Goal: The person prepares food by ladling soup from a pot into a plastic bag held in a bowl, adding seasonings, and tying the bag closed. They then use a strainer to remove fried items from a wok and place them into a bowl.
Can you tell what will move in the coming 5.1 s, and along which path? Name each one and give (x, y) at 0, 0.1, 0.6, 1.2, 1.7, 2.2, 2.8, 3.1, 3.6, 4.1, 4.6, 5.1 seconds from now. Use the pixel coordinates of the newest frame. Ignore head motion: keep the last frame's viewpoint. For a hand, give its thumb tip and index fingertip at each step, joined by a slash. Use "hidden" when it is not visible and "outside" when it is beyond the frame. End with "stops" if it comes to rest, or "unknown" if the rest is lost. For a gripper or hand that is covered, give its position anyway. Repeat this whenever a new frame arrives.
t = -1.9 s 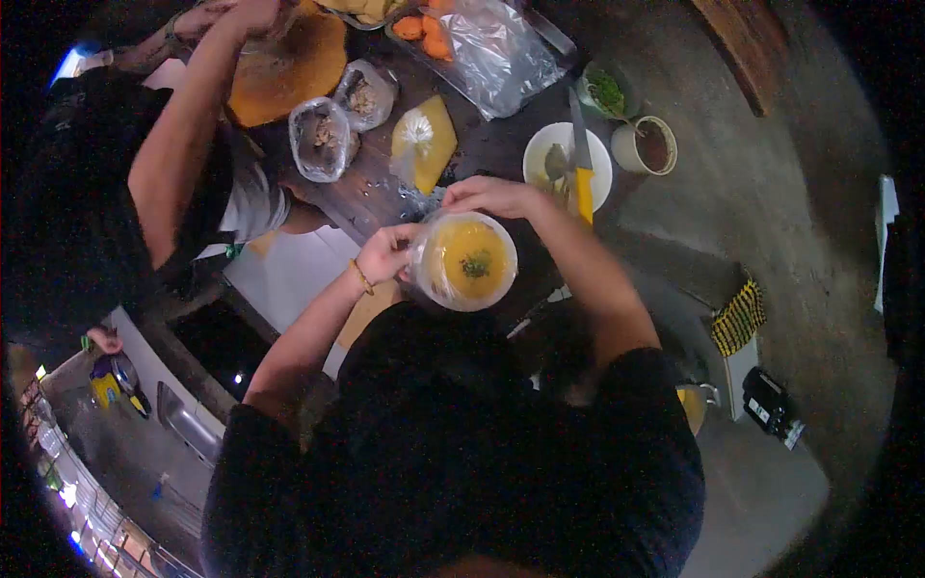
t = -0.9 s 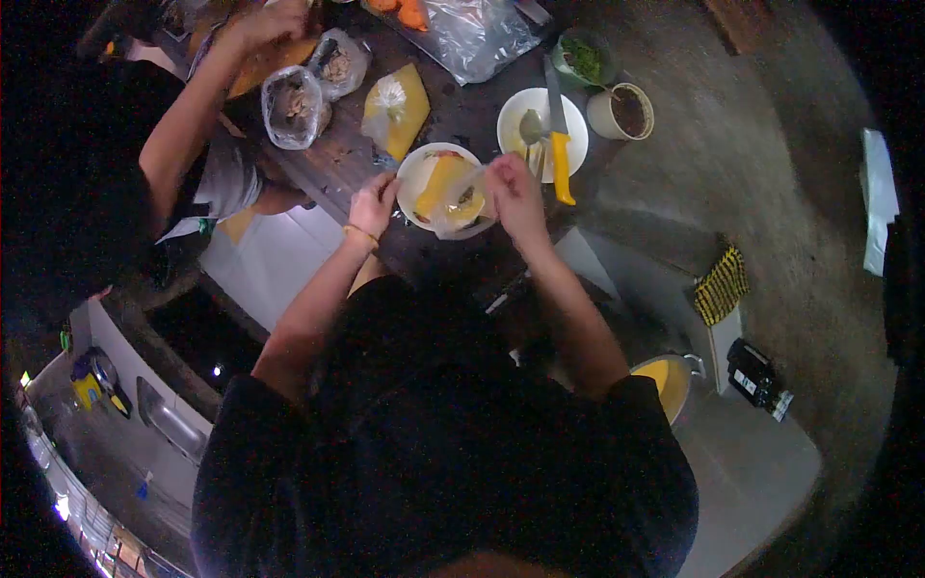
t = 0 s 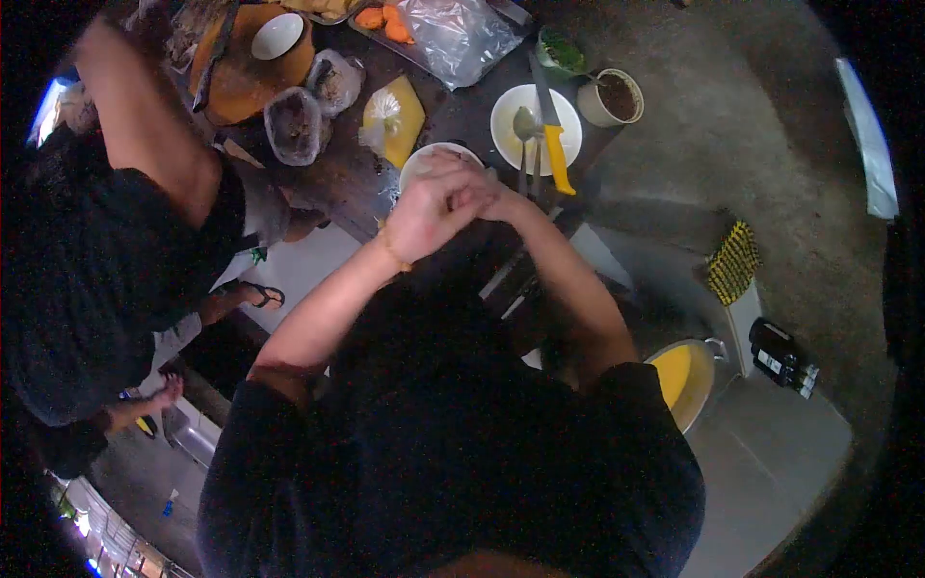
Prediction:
clear plastic bag of yellow soup: (460, 181) (449, 184) (427, 182) (453, 174) (441, 182) (432, 200) (428, 206) (434, 213) (441, 218) (429, 215) (400, 213) (336, 143)
left hand: (465, 193)/(470, 174) (443, 201)/(440, 170) (467, 185)/(467, 172) (444, 190)/(449, 185) (431, 184)/(439, 193) (423, 176)/(437, 181) (417, 177)/(441, 182) (444, 199)/(447, 187) (444, 205)/(451, 181) (428, 178)/(434, 176) (374, 192)/(381, 186) (332, 143)/(331, 138)
right hand: (448, 206)/(435, 157) (446, 198)/(430, 161) (443, 177)/(434, 165) (470, 146)/(479, 153) (435, 185)/(442, 204) (455, 188)/(461, 173) (449, 195)/(460, 186) (452, 197)/(463, 193) (451, 203)/(464, 197) (435, 190)/(437, 162) (434, 192)/(438, 159) unknown

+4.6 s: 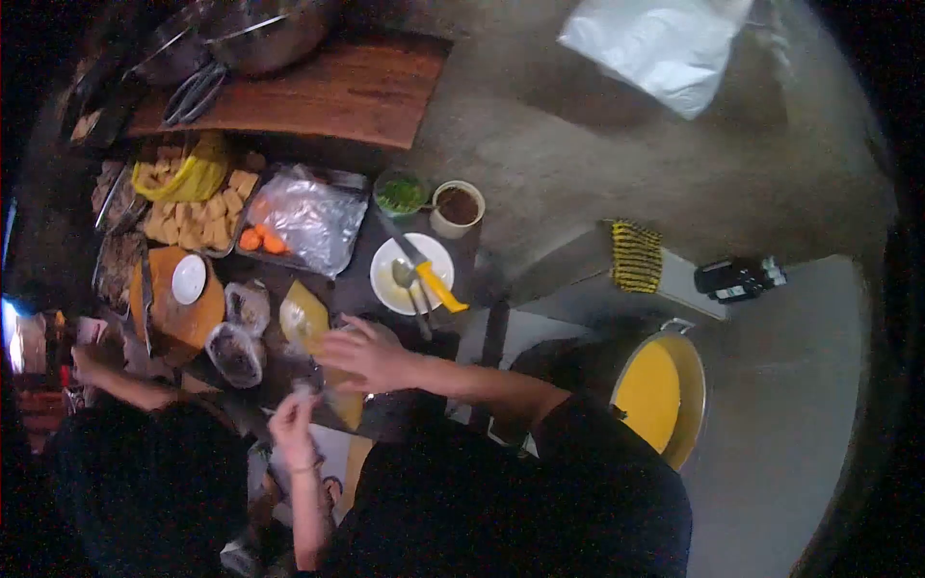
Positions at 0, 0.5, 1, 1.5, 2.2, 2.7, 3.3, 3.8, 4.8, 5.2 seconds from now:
clear plastic bag of yellow soup: (341, 396) (271, 361) (295, 339) stops
plain white bowl: (216, 573) (216, 573) (216, 573) outside (335, 511) (459, 440) (489, 402) (543, 367) (655, 323) (663, 346)
long metal ladle: (619, 412) (619, 412) (619, 412) (619, 412) (619, 412) (694, 427) (713, 423) (686, 451) (726, 490) (708, 492)
left hand: (308, 395)/(310, 388) (265, 368)/(263, 363) (328, 400)/(309, 379) outside (283, 476)/(283, 467) (437, 429)/(432, 413) (505, 392)/(489, 380) (530, 354)/(518, 347) (654, 322)/(640, 313) (665, 345)/(656, 329)
right hand: (347, 376)/(336, 353) outside (364, 286)/(355, 270) (344, 496)/(327, 506) (623, 416)/(644, 405) (715, 425)/(712, 422) (745, 428)/(738, 429) (701, 445)/(694, 456) (704, 538)/(703, 542) (728, 524)/(712, 527)

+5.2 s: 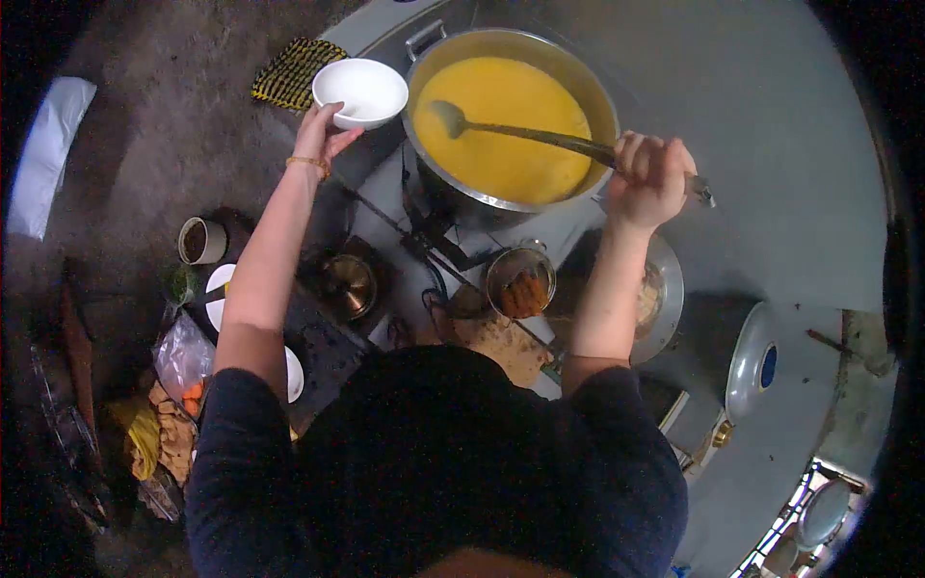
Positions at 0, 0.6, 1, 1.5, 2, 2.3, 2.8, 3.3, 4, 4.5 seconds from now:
plain white bowl: (360, 94) (395, 99) (458, 78) (399, 64) (403, 91) (452, 80) (411, 61) (392, 95) (425, 93) (252, 323)
long metal ladle: (556, 140) (648, 129) (678, 143) (573, 105) (639, 106) (662, 123) (569, 105) (633, 109) (660, 89) (412, 138)
left hand: (339, 99)/(337, 96) (382, 101)/(365, 95) (441, 87)/(431, 82) (377, 78)/(376, 75) (382, 102)/(376, 96) (431, 89)/(424, 86) (385, 78)/(385, 76) (370, 108)/(370, 103) (400, 117)/(401, 105) (243, 354)/(238, 329)
right hand: (676, 142)/(655, 170) (835, 229)/(805, 253) (855, 366)/(828, 347) (700, 108)/(682, 136) (834, 200)/(807, 225) (870, 280)/(840, 289) (705, 112)/(687, 141) (827, 194)/(801, 219) (844, 210)/(832, 219) (426, 52)/(439, 62)

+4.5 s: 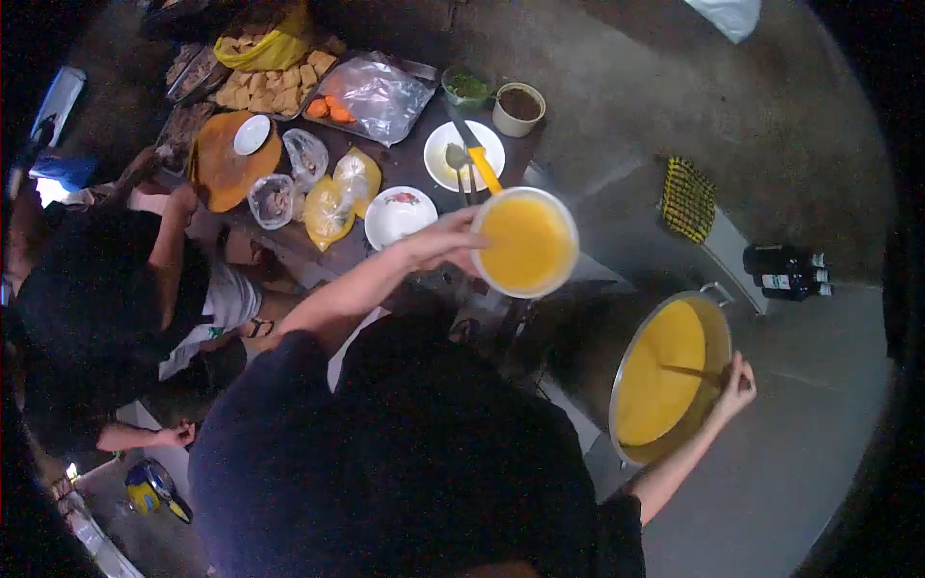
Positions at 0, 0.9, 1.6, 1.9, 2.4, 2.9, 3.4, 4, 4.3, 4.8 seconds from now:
plain white bowl: (523, 241) (376, 123) (419, 96) (429, 90) (432, 95) (429, 95) (336, 192) (216, 431) (176, 453) hidden
long metal ladle: (697, 373) (637, 352) stops
small metal seasoning spoon: (494, 91) (479, 79) (451, 73) (528, 84) (529, 119) (465, 97) (466, 86) (488, 81) stops
left hand: (491, 236)/(500, 214) (344, 133)/(351, 119) (390, 103)/(398, 97) (401, 94)/(409, 89) (405, 98)/(411, 93) (401, 104)/(406, 97) (310, 220)/(313, 201) (227, 461)/(231, 448) (198, 470)/(201, 458) (284, 325)/(289, 320)
right hand: (741, 355)/(733, 362) (484, 94)/(490, 95) (487, 90)/(487, 85) (531, 105)/(529, 99) (542, 119)/(538, 118) (498, 111)/(491, 102) (459, 91)/(467, 89) (443, 149)/(447, 145) (456, 116)/(457, 99) unknown

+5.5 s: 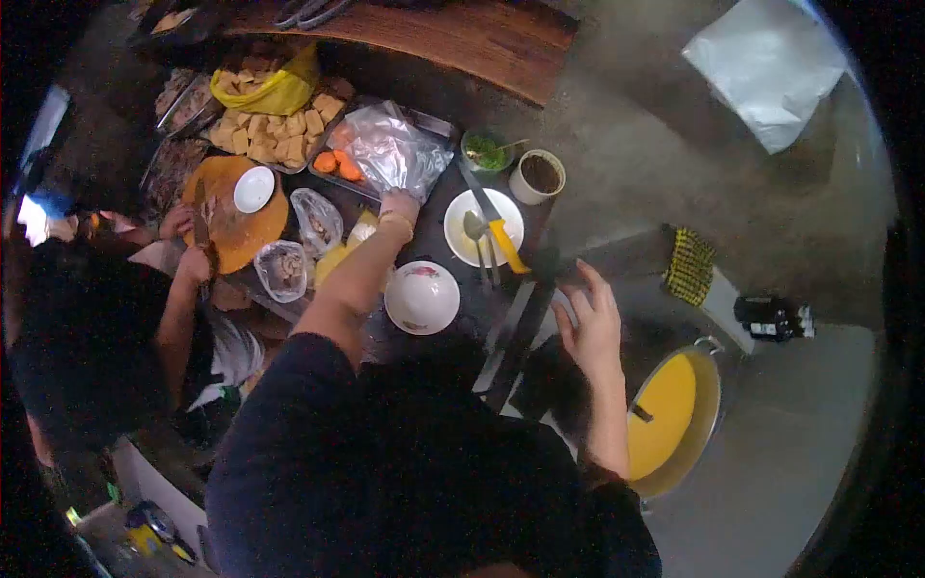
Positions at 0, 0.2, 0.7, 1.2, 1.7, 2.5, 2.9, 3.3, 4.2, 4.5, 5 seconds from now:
white bowl with floral pattern: (422, 298) (422, 298) (422, 298) (422, 298) (422, 298) (422, 298) (460, 331) (545, 430) (434, 312) (434, 311) (433, 302)
clear plastic bag: (397, 156) (387, 144) (397, 189) (517, 313) (577, 395) (414, 326) (429, 309) (470, 458) (412, 350) (411, 353) (409, 340)
left hand: (411, 198)/(410, 192) (395, 177)/(396, 173) (406, 232)/(421, 198) (422, 222)/(452, 242) (522, 300)/(518, 294) (360, 260)/(385, 233) (382, 292)/(425, 257) (475, 376)/(515, 342) (415, 337)/(420, 323) (420, 323)/(421, 312) (415, 288)/(421, 294)
right hand: (565, 302)/(571, 285) (506, 283)/(516, 261) (445, 185)/(447, 195) (589, 273)/(578, 278) (602, 319)/(607, 317) (472, 308)/(496, 296) (476, 362)/(477, 357) (539, 457)/(582, 463) (443, 351)/(442, 347) (453, 345)/(474, 337) (424, 329)/(451, 318)

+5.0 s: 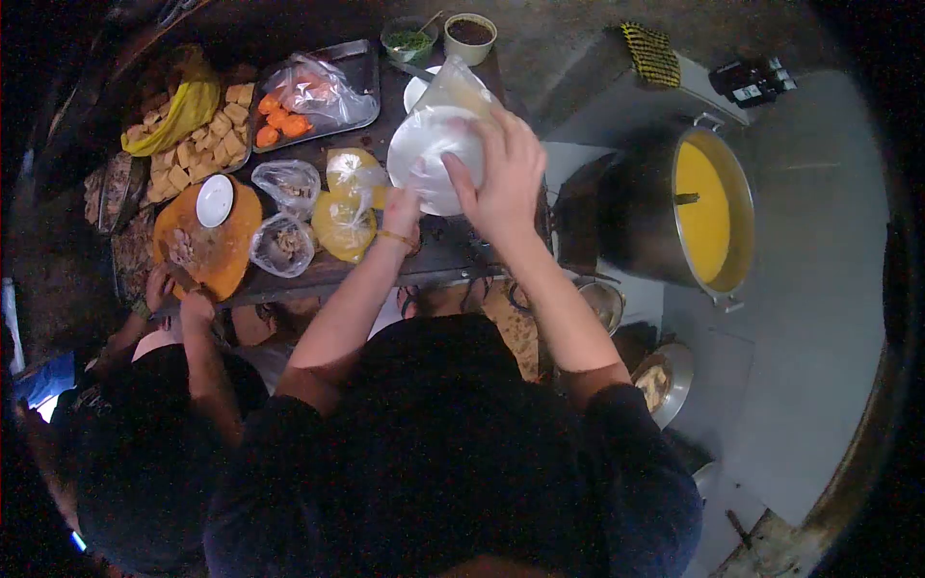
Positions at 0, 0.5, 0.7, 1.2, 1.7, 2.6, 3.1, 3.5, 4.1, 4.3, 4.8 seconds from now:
white bowl with floral pattern: (441, 160) (457, 150) (489, 136) (535, 102) (553, 128) (657, 93) (692, 118) (683, 129) (731, 168) (730, 161) (699, 134)
long metal ladle: (687, 198) (687, 198) (687, 198) (719, 212) (737, 174) (797, 227) (794, 238) (787, 272) (810, 283) (817, 284) (790, 271)
clear plastic bag: (445, 137) (447, 149) (479, 135) (539, 100) (558, 127) (647, 90) (679, 112) (672, 125) (718, 163) (717, 157) (687, 129)
left hand: (416, 169)/(424, 175) (416, 149)/(430, 146) (434, 150)/(449, 141) (531, 96)/(530, 97) (555, 112)/(547, 117) (637, 66)/(636, 77) (673, 88)/(669, 99) (668, 99)/(660, 111) (716, 140)/(706, 151) (715, 128)/(703, 142) (688, 99)/(669, 106)
right hand: (450, 157)/(471, 131) (438, 149)/(452, 134) (485, 148)/(495, 130) (722, 199)/(723, 203) (758, 162)/(753, 167) (826, 259)/(814, 272) (824, 285)/(808, 289) (828, 344)/(814, 342) (852, 406)/(839, 403) (846, 417)/(833, 410) (831, 330)/(817, 333)

